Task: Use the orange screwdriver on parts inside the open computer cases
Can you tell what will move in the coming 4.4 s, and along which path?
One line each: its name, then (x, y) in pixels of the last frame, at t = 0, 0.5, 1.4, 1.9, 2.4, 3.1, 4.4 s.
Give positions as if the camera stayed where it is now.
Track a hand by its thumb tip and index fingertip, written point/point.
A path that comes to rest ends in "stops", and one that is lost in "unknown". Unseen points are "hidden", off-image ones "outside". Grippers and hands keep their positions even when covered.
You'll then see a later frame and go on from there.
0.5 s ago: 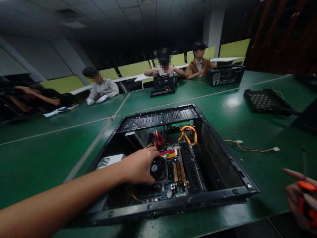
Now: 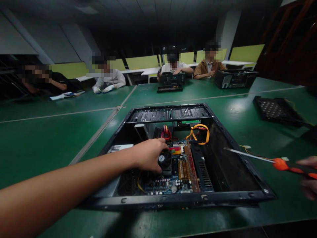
orange and black screwdriver: hidden (211, 132) (169, 142) (171, 144) (176, 148) (170, 161) (136, 162)
open black computer case with silver power supply: (171, 159) (171, 159) (152, 165) (155, 166) (157, 166) stops
left hand: (160, 172)/(170, 152) (161, 178)/(171, 150) (91, 158)/(109, 160) (92, 158)/(110, 160) (92, 159)/(110, 159) (91, 163)/(110, 160) (88, 167)/(109, 164)

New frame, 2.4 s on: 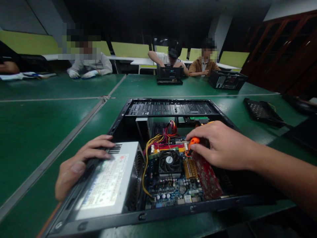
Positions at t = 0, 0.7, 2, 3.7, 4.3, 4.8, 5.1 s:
orange and black screwdriver: (192, 145) (187, 159) (146, 162) (288, 180) (209, 187) (72, 161) (150, 163)
open black computer case with silver power supply: (166, 165) (166, 166) (135, 182) (190, 164) (105, 214) outside hidden
square black CPU cooler with white sticker: (169, 163) (169, 163) (169, 163) (168, 161) (139, 139) hidden hidden
left hand: (83, 159)/(108, 159) (82, 165)/(108, 160) (80, 171)/(108, 165) (171, 188)/(172, 152) (141, 151)/(140, 136) (16, 103)/(10, 98) (132, 131)/(134, 132)
right hand: (192, 146)/(186, 146) (186, 162)/(177, 158) (148, 162)/(137, 157) (279, 152)/(257, 141) (193, 198)/(187, 149) outside/(56, 136) (131, 143)/(131, 148)

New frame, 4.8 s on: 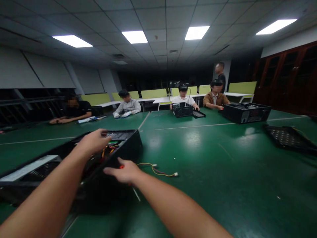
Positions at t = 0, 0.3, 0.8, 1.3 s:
orange and black screwdriver: (127, 176) (176, 184) (203, 185) (199, 189)
open black computer case with silver power supply: (79, 172) (90, 168) stops
left hand: (113, 139)/(110, 136) (165, 154)/(165, 156) (198, 189)/(195, 199) (188, 187)/(190, 186)
right hand: (102, 178)/(120, 158) (162, 165)/(162, 169) (202, 174)/(199, 177) (202, 193)/(197, 191)

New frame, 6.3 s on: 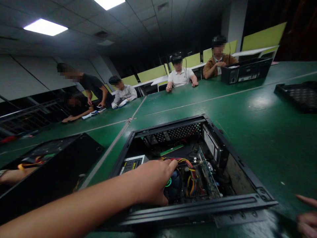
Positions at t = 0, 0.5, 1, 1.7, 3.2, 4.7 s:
orange and black screwdriver: hidden hidden (176, 137) (166, 155) (162, 153) (129, 186)
open black computer case with black-and-yellow labeled power supply: (181, 175) (181, 175) (174, 176) (170, 176) (166, 177) (154, 179)
round CPU cooler fan with shiny sticker: (171, 184) (165, 187) stops
left hand: (165, 202)/(176, 170) (150, 181)/(155, 157) (109, 173)/(125, 168) (109, 173)/(124, 168) (109, 173)/(125, 168) (109, 175)/(126, 170)

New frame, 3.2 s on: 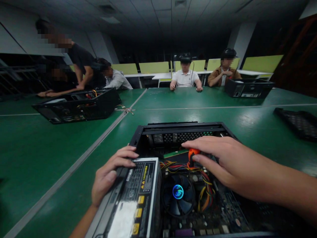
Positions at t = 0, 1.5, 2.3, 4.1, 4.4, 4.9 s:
orange and black screwdriver: (192, 157) (162, 199) (166, 170) hidden hidden outside
open black computer case with black-and-yellow labeled power supply: (183, 185) (177, 188) (171, 191) (205, 192) (205, 192) (138, 224)
round CPU cooler fan with shiny sticker: (178, 195) (178, 195) (178, 195) hidden hidden (158, 189)
left hand: (116, 173)/(133, 167) (118, 175)/(135, 171) (117, 175)/(135, 172) (203, 216)/(189, 191) (196, 207)/(189, 194) (168, 175)/(165, 184)
right hand: (197, 153)/(182, 146) (182, 205)/(150, 184) (175, 169)/(156, 160) unknown

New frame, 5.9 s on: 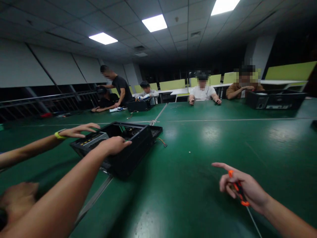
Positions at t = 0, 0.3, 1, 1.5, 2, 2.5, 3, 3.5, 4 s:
orange and black screwdriver: (241, 194) (247, 191) (242, 188) stops
open black computer case with black-and-yellow labeled power supply: (116, 147) (126, 140) stops
left hand: (133, 142)/(127, 148) (195, 169)/(195, 168) (198, 172)/(196, 177) (200, 176)/(198, 180) (200, 177)/(197, 181) (200, 178)/(197, 182) stops
right hand: (228, 179)/(213, 166) (238, 173)/(228, 164) (235, 170)/(229, 166) stops

